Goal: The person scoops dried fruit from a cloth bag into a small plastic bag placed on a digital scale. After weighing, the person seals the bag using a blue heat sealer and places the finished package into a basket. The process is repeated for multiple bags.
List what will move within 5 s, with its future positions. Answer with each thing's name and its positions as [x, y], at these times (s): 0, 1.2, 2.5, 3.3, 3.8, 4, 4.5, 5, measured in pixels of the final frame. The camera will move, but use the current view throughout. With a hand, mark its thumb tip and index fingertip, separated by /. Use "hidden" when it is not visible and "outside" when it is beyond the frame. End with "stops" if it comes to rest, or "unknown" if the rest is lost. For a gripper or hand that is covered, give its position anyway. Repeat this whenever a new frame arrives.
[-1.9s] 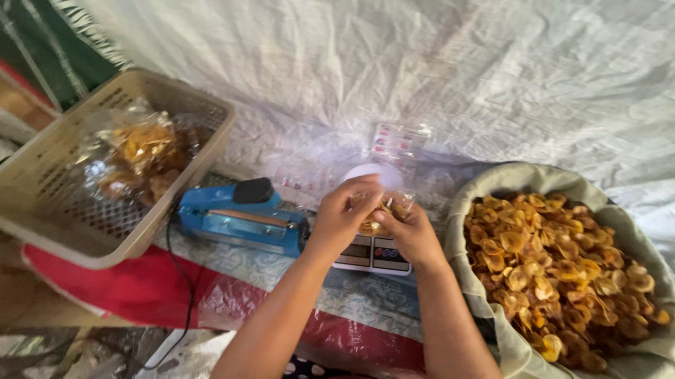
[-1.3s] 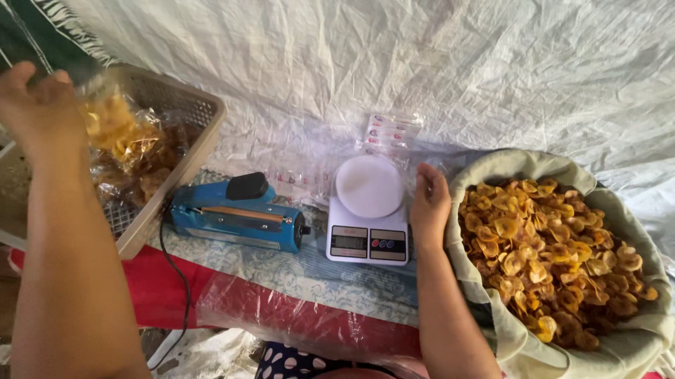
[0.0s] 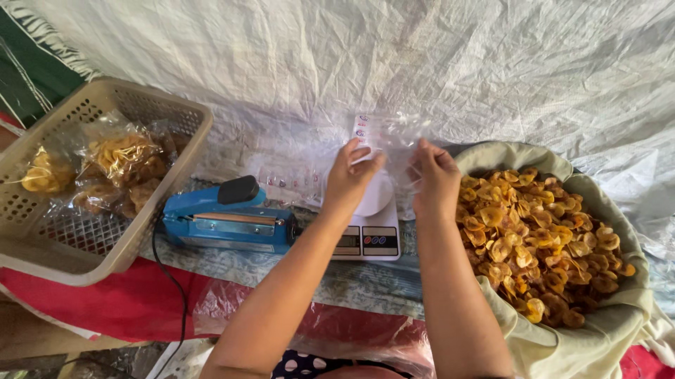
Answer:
small clear plastic bag: [394, 149] [404, 177] [445, 178] [451, 205] [445, 184] [445, 185] [448, 193] [450, 210]
left hand: [376, 157]/[364, 143] [377, 180]/[379, 182] [437, 191]/[447, 176] [447, 210]/[457, 196] [432, 194]/[447, 174] [435, 197]/[450, 178] [438, 206]/[452, 187] [445, 216]/[457, 198]
right hand: [424, 142]/[421, 150] [436, 152]/[442, 148] [510, 224]/[510, 210] [487, 224]/[471, 205] [513, 273]/[506, 256] [521, 263]/[508, 242] [544, 276]/[544, 259] [481, 216]/[469, 200]

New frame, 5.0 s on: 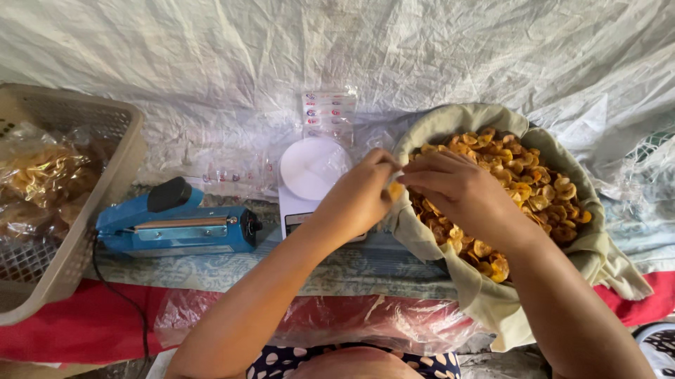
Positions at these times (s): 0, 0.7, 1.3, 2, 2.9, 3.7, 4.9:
small clear plastic bag: [392, 189] [392, 185] [387, 180] [401, 192] [388, 167] [391, 164] [386, 170]
left hand: [387, 197]/[397, 176] [388, 201]/[402, 178] [382, 194]/[396, 171] [397, 211]/[408, 185] [384, 174]/[394, 149] [383, 171]/[394, 146] [381, 181]/[391, 155]
right hand: [417, 192]/[404, 178] [468, 196]/[463, 183] [461, 231]/[465, 219] [463, 209]/[458, 195] [461, 217]/[460, 210] [461, 245]/[456, 230] [448, 159]/[441, 145]

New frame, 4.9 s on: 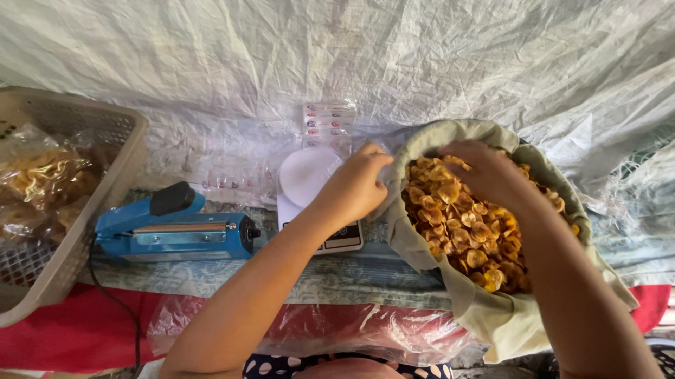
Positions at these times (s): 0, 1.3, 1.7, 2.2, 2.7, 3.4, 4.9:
left hand: [380, 188]/[390, 163] [381, 188]/[388, 163] [375, 185]/[381, 156] [363, 179]/[371, 154] [365, 180]/[373, 155] [377, 186]/[385, 162] [369, 180]/[378, 154]
right hand: [445, 168]/[438, 155] [431, 156]/[422, 148] [403, 153]/[398, 144] [447, 193]/[442, 186] [459, 177]/[450, 171] [439, 166]/[436, 160] [453, 196]/[450, 178]

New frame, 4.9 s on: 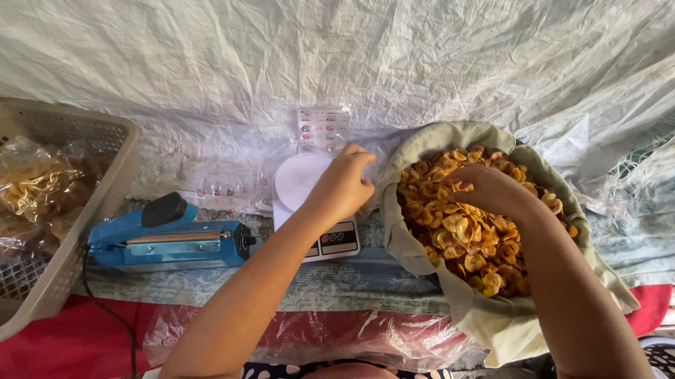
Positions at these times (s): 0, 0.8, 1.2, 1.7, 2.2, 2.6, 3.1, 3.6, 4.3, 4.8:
left hand: [365, 185]/[373, 158] [382, 191]/[384, 159] [371, 180]/[378, 154] [385, 189]/[386, 160] [373, 179]/[378, 153] [377, 182]/[382, 157] [390, 195]/[392, 165] [376, 186]/[380, 159] [381, 189]/[386, 163] [369, 187]/[375, 157]
right hand: [449, 198]/[445, 180] [418, 156]/[415, 143] [448, 194]/[451, 186] [408, 163]/[401, 152] [464, 178]/[457, 170] [452, 176]/[449, 173] [424, 168]/[422, 166] [437, 177]/[447, 179] [439, 158]/[447, 159] [466, 156]/[471, 158]

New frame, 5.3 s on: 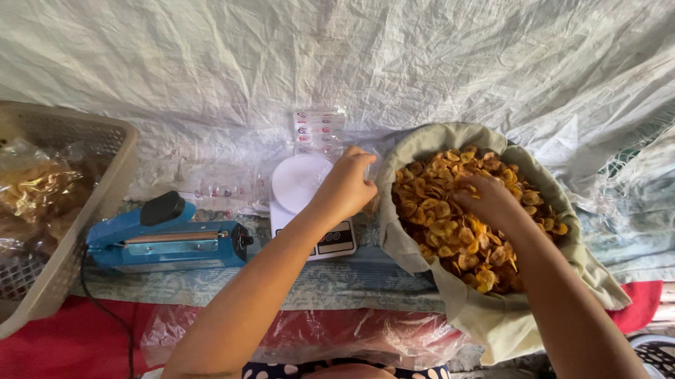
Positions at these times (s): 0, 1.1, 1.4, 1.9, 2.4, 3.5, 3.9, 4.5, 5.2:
left hand: [367, 183]/[374, 158] [383, 195]/[386, 167] [382, 194]/[383, 165] [371, 188]/[378, 162] [374, 190]/[380, 164] [370, 185]/[375, 160] [386, 191]/[389, 159] [379, 185]/[383, 159] [389, 192]/[390, 164]
right hand: [455, 196]/[458, 186] [436, 180]/[436, 177] [395, 172]/[414, 181] [443, 188]/[445, 184] [464, 186]/[458, 177] [453, 181]/[448, 176] [415, 163]/[411, 155] [485, 192]/[483, 186] [428, 163]/[428, 155]

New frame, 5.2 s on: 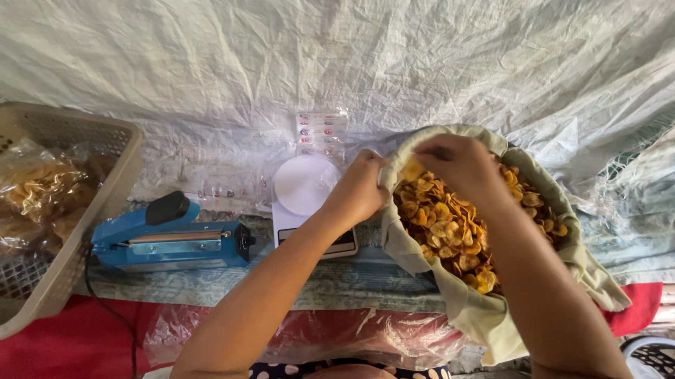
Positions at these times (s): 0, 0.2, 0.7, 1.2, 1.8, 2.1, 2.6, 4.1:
left hand: [384, 193]/[384, 165] [385, 193]/[385, 163] [369, 177]/[372, 154] [370, 177]/[373, 154] [381, 182]/[386, 156] [383, 183]/[385, 155] [373, 182]/[378, 155] [378, 187]/[382, 159]
right hand: [423, 163]/[422, 156] [390, 160]/[389, 148] [494, 195]/[495, 183] [474, 179]/[472, 174] [494, 202]/[489, 186] [502, 237]/[536, 223] [454, 246]/[439, 200] [458, 206]/[451, 186]

